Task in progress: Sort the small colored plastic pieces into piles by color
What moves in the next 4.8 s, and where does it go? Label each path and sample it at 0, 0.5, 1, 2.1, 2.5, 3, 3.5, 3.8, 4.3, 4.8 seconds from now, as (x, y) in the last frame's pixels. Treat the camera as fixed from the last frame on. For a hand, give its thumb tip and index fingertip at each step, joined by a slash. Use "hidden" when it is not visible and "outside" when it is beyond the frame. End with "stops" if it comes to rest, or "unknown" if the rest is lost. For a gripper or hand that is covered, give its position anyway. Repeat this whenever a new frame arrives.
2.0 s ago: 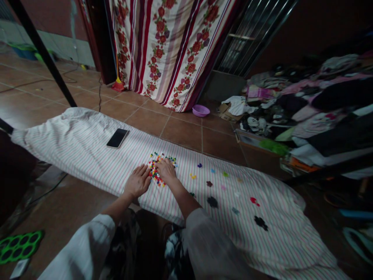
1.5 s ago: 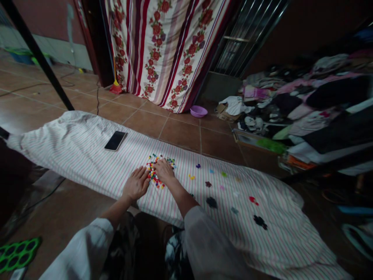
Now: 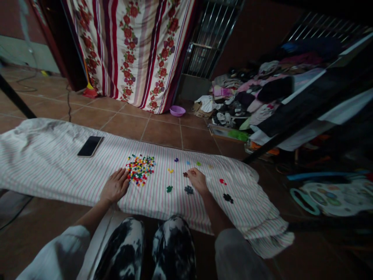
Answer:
small black plastic piece: hidden hidden hidden hidden hidden hidden (129, 165) (128, 170) (145, 174) (193, 187)
left hand: (128, 182)/(130, 173) (128, 182)/(130, 173) (129, 182)/(131, 174) (123, 179)/(125, 175) (123, 179)/(126, 176) (124, 178)/(126, 176) (124, 178)/(126, 176) (124, 178)/(127, 177) (124, 180)/(127, 177) (124, 182)/(126, 181)
right hand: (188, 172)/(188, 174) (192, 173)/(187, 173) (190, 172)/(185, 173) (142, 187)/(137, 189) (138, 175)/(132, 174) (130, 170)/(129, 172) (132, 170)/(130, 172) (131, 172)/(128, 171) (146, 177)/(147, 176) (194, 187)/(195, 186)

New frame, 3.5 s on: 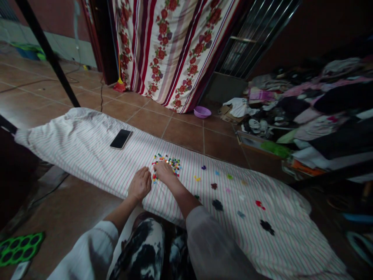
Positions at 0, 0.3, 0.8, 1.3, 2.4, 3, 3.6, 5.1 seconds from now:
small black plastic piece: (155, 164) (155, 170) (173, 179) (226, 205) (270, 231) hidden hidden hidden
small red plastic piece: hidden hidden hidden hidden hidden hidden (171, 180) (263, 208)
right hand: (158, 170)/(155, 172) (157, 172)/(154, 170) (173, 182)/(174, 180) (227, 205)/(228, 204) (276, 240)/(270, 233) (209, 195)/(204, 191) (172, 183)/(169, 180) (269, 213)/(263, 208)

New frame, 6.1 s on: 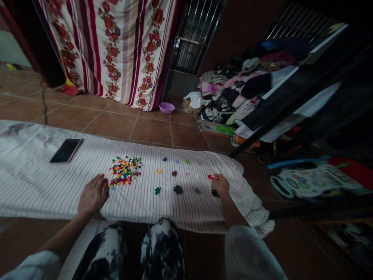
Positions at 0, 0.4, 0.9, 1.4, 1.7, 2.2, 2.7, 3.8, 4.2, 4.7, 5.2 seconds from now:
small red plastic piece: hidden hidden hidden (137, 172) (138, 172) (140, 172) (145, 171) (205, 175) (212, 177) stops
right hand: (216, 180)/(213, 175) (216, 178)/(214, 174) (159, 169)/(157, 168) (141, 175)/(138, 173) (141, 175)/(138, 174) (143, 174)/(140, 173) (146, 174)/(144, 173) (207, 177)/(206, 172) (216, 179)/(212, 177) (214, 179)/(210, 177) (210, 178)/(210, 177)

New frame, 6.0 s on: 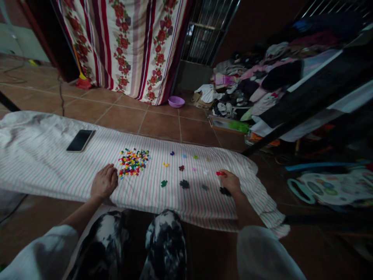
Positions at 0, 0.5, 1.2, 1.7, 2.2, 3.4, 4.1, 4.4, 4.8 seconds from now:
small orange plastic piece: hidden hidden hidden hidden (137, 162) (155, 151) (161, 149) stops

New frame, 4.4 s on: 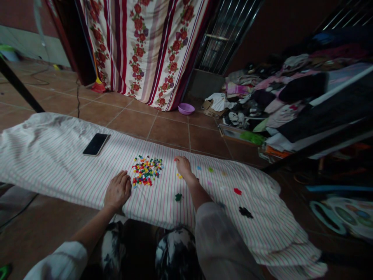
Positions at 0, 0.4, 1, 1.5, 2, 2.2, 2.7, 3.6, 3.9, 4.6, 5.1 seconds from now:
small orange plastic piece: hidden hidden hidden (148, 183) (147, 183) (146, 183) (145, 184) (159, 168) (177, 159) (175, 159) (174, 160)
right hand: (179, 162)/(174, 159) (166, 167)/(163, 166) (151, 180)/(148, 181) (149, 184)/(146, 183) (147, 184)/(146, 183) (148, 184)/(147, 183) (147, 183)/(146, 182) (162, 170)/(160, 169) (179, 160)/(176, 158) (176, 161)/(173, 160) (176, 161)/(172, 161)

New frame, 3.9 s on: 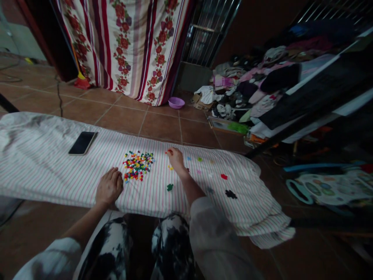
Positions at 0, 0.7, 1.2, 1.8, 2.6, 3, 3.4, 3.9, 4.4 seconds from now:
small yellow plastic piece: hidden hidden hidden hidden hidden (138, 176) (139, 174) (170, 165) (171, 166)
right hand: (170, 152)/(167, 151) (168, 154)/(164, 153) (167, 154)/(164, 154) (161, 157)/(158, 156) (141, 177)/(139, 178) (138, 178)/(138, 178) (140, 175)/(139, 176) (172, 165)/(168, 164) (171, 168)/(168, 164)

